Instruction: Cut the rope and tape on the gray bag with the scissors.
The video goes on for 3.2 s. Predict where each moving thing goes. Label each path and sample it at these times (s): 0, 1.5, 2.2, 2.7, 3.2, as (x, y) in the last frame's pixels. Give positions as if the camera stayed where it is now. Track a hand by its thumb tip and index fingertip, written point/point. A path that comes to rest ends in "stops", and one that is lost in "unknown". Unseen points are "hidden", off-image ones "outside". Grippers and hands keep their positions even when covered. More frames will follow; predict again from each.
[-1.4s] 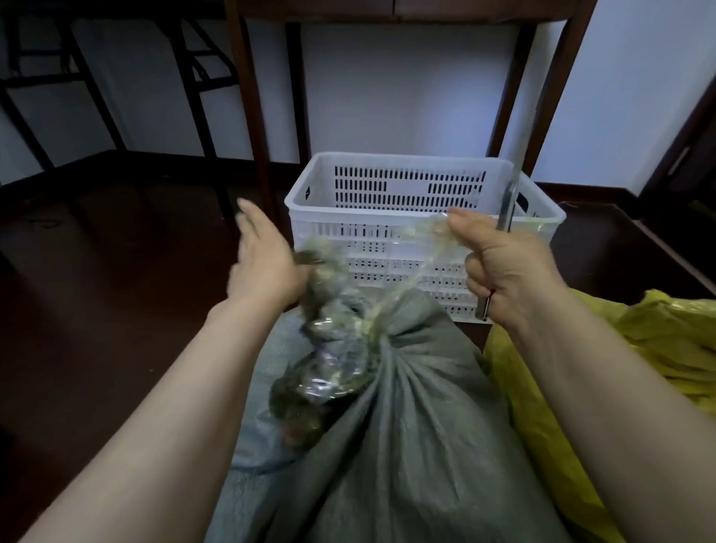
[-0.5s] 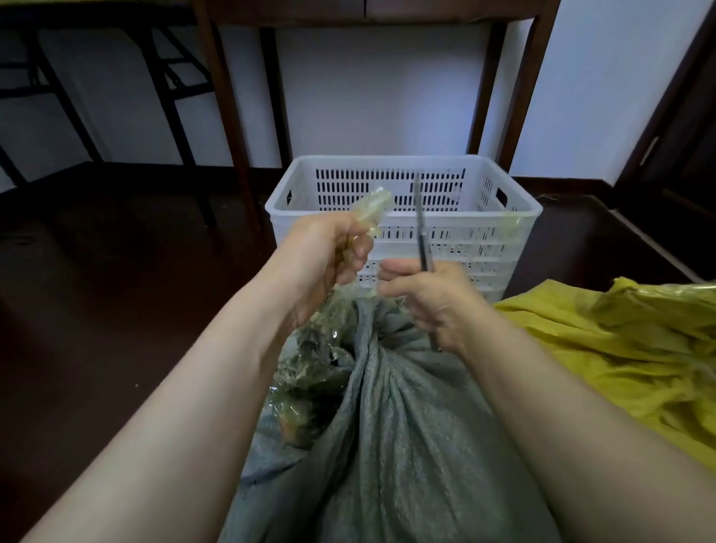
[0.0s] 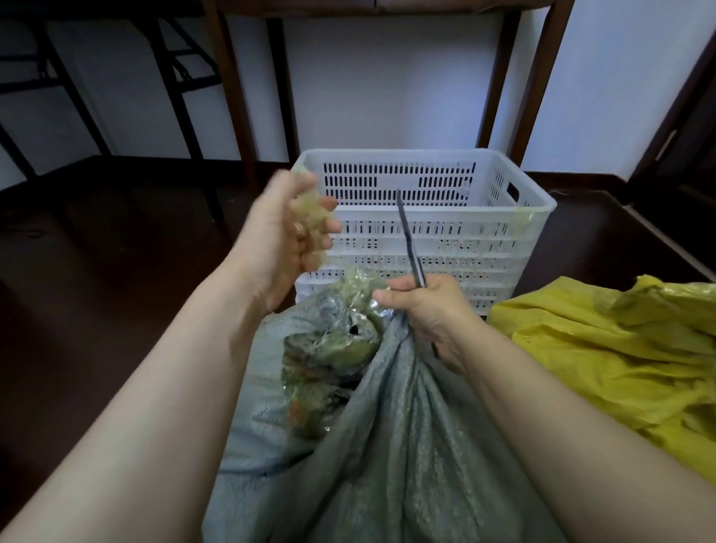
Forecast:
metal utility knife: (415, 263) (488, 261) (417, 259) (423, 257) (388, 257)
gray woven sack: (375, 425) (398, 417) (380, 427) (387, 427) (378, 430)
crumpled strip of yellowish clear tape: (310, 215) (359, 259) (318, 241) (339, 275) (302, 276)
left hand: (319, 180)/(342, 208) (375, 285)/(355, 287) (344, 257)/(350, 249) (370, 286)/(359, 293) (325, 265)/(324, 289)
right hand: (370, 300)/(381, 292) (439, 272)/(456, 277) (374, 290)/(386, 281) (377, 294)/(386, 282) (354, 274)/(372, 288)

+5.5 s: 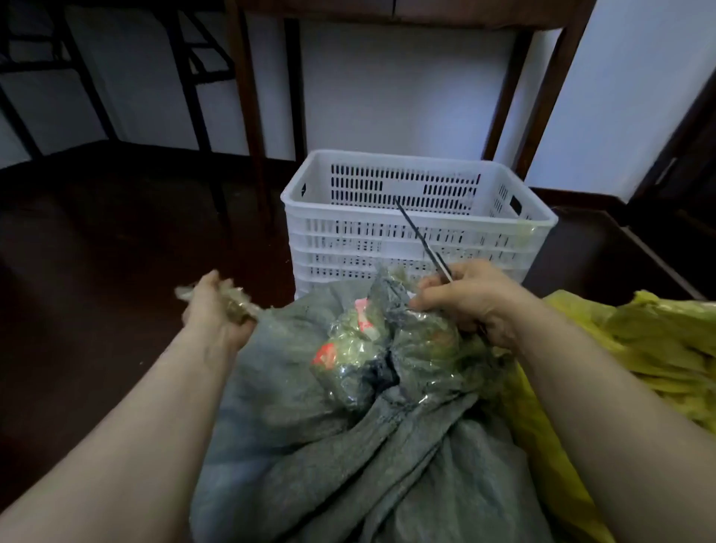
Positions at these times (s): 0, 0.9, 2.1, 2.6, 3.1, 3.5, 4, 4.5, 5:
metal utility knife: (439, 264) (458, 234) (472, 230) (473, 221) outside outside hidden hidden outside
gray woven sack: (369, 425) (380, 423) (398, 408) stops
crumpled strip of yellowish clear tape: (229, 299) (330, 289) (406, 252) (416, 244) (679, 120) outside hidden hidden hidden
left hand: (225, 273)/(240, 273) (335, 238)/(365, 267) (412, 259)/(393, 250) (410, 274)/(405, 209) (594, 219)/(557, 204) outside unknown
right hand: (407, 314)/(423, 302) (463, 269)/(448, 243) (431, 256)/(430, 257) (408, 249)/(425, 263) (677, 153)/(710, 146) outside unknown

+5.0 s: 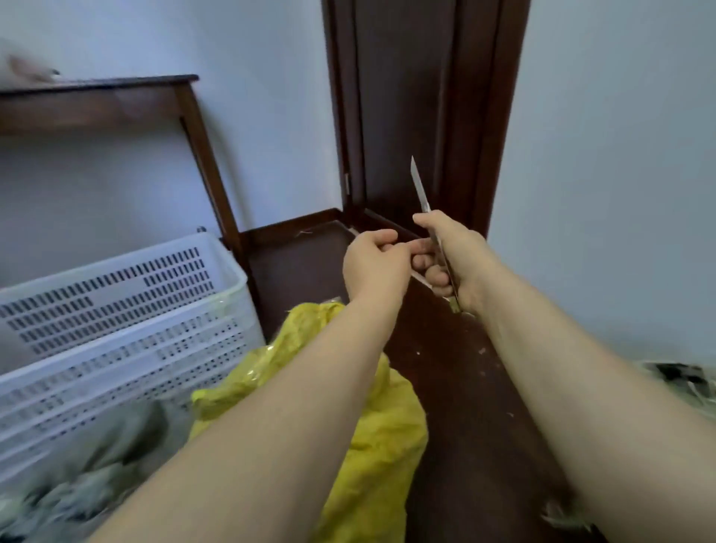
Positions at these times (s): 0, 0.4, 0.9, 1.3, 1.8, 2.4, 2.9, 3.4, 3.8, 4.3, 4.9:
metal utility knife: (434, 235) (89, 346) (26, 485) (0, 457) (34, 431) (2, 466) outside outside outside outside outside
gray woven sack: (84, 470) (84, 470) outside outside outside outside outside outside outside outside outside
left hand: (402, 244)/(398, 229) outside outside outside outside outside outside outside outside outside outside
right hand: (411, 217)/(405, 251) (58, 360)/(62, 386) (13, 542)/(32, 522) outside/(9, 490) (5, 497)/(21, 461) outside outside outside outside outside outside

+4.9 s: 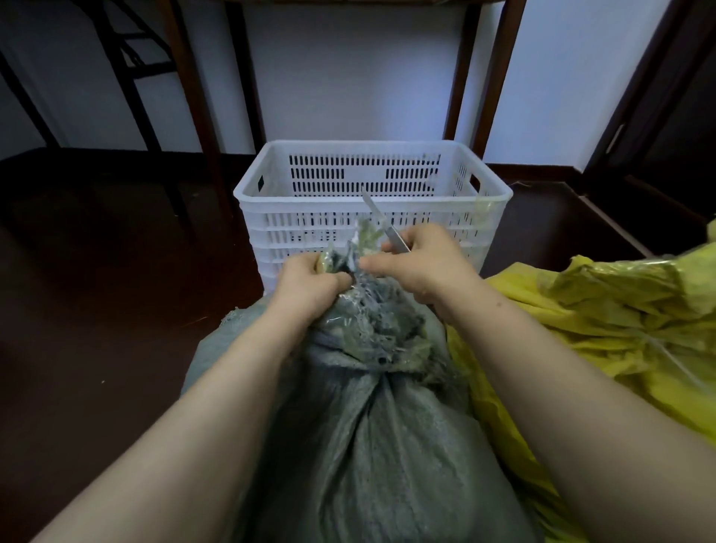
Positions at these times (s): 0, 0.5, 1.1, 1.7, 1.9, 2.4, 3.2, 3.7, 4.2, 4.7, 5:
metal utility knife: (396, 240) (441, 231) (464, 214) (410, 215) (440, 212) (412, 230) (362, 261) (369, 257) (372, 261) (364, 231) (389, 217)
gray woven sack: (364, 414) (353, 411) (355, 401) (362, 410) (362, 402) (358, 402) (354, 407) (357, 409) (358, 406) stops
left hand: (348, 279)/(345, 279) (295, 241)/(289, 246) (323, 249)/(314, 259) (348, 290)/(314, 272) (316, 287)/(326, 289) (330, 284)/(317, 281) (325, 259)/(315, 252) (334, 248)/(320, 244) (332, 247)/(326, 246) (353, 265)/(353, 257) (356, 274)/(333, 265)
right hand: (354, 263)/(383, 263) (419, 254)/(420, 256) (445, 236)/(442, 236) (369, 241)/(394, 243) (401, 235)/(422, 240) (373, 219)/(385, 251) (375, 264)/(392, 284) (389, 261)/(396, 283) (392, 266)/(399, 278) (374, 235)/(389, 259) (380, 230)/(400, 253)

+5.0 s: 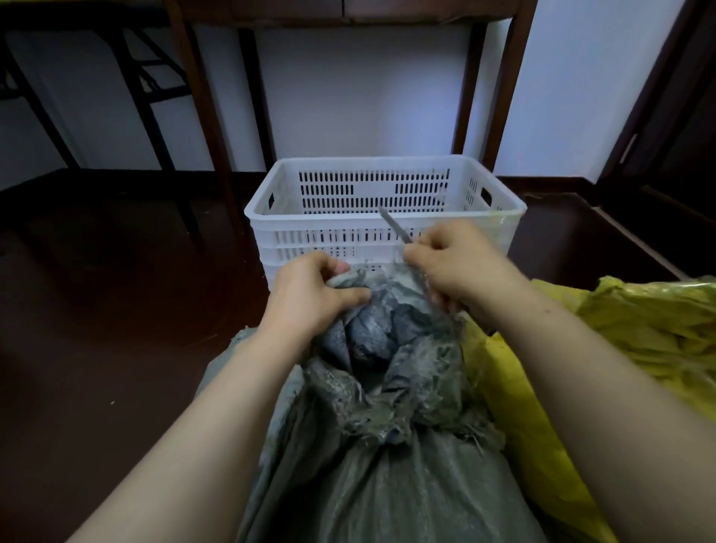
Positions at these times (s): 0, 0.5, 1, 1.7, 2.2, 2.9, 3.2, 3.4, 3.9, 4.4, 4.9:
metal utility knife: (403, 235) (453, 249) (441, 229) (357, 285) (345, 275) (349, 270) (344, 277) (347, 263) (339, 252) (348, 178) (414, 260)
gray woven sack: (375, 431) (367, 416) (370, 423) (365, 427) (364, 425) (365, 428) (359, 431) (361, 430) (362, 427) (360, 432) (367, 427)
left hand: (369, 293)/(345, 284) (295, 248)/(289, 260) (354, 295)/(323, 285) (307, 274)/(300, 276) (306, 265)/(297, 265) (321, 264)/(309, 262) (320, 268)/(316, 264) (336, 274)/(331, 270) (342, 270)/(326, 244) (295, 321)/(287, 335) (336, 288)/(304, 226)
right hand: (394, 249)/(415, 272) (420, 274)/(436, 272) (407, 253)/(420, 251) (364, 287)/(371, 326) (352, 274)/(365, 315) (353, 271)/(363, 306) (354, 294)/(361, 306) (347, 277)/(360, 284) (337, 257)/(343, 282) (343, 192)/(346, 234) (392, 268)/(395, 276)

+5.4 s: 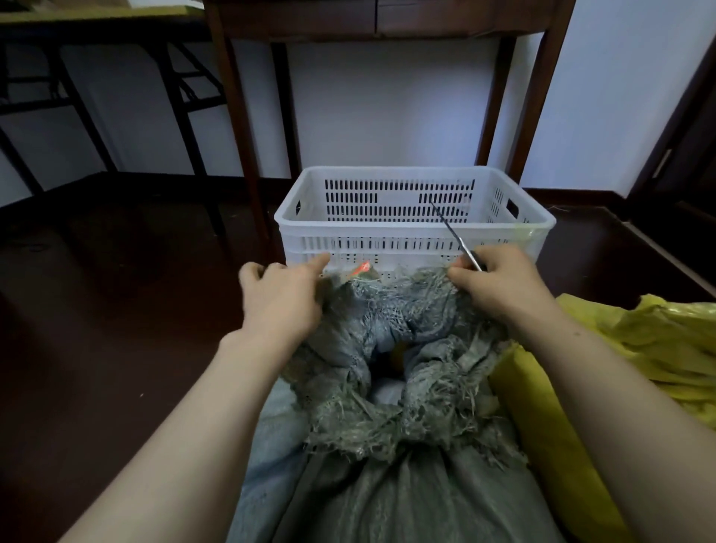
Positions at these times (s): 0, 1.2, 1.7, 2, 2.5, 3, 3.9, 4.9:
metal utility knife: (467, 251) (442, 323) (408, 329) (395, 321) (368, 293) (360, 296) stops
gray woven sack: (386, 437) (389, 443) (389, 447) (389, 449) (381, 450) stops
left hand: (307, 292)/(324, 250) (349, 302)/(324, 280) (353, 294)/(324, 270) (354, 290)/(338, 272) (344, 276)/(329, 282) (340, 274)/(330, 279) (337, 275)/(328, 279) (349, 279)/(342, 273)
right hand: (452, 272)/(454, 284) (402, 303)/(395, 328) (378, 310)/(379, 336) (374, 305)/(371, 327) (364, 300)/(361, 322) (354, 299)/(350, 323) (352, 299)/(357, 331) (355, 298)/(357, 329)

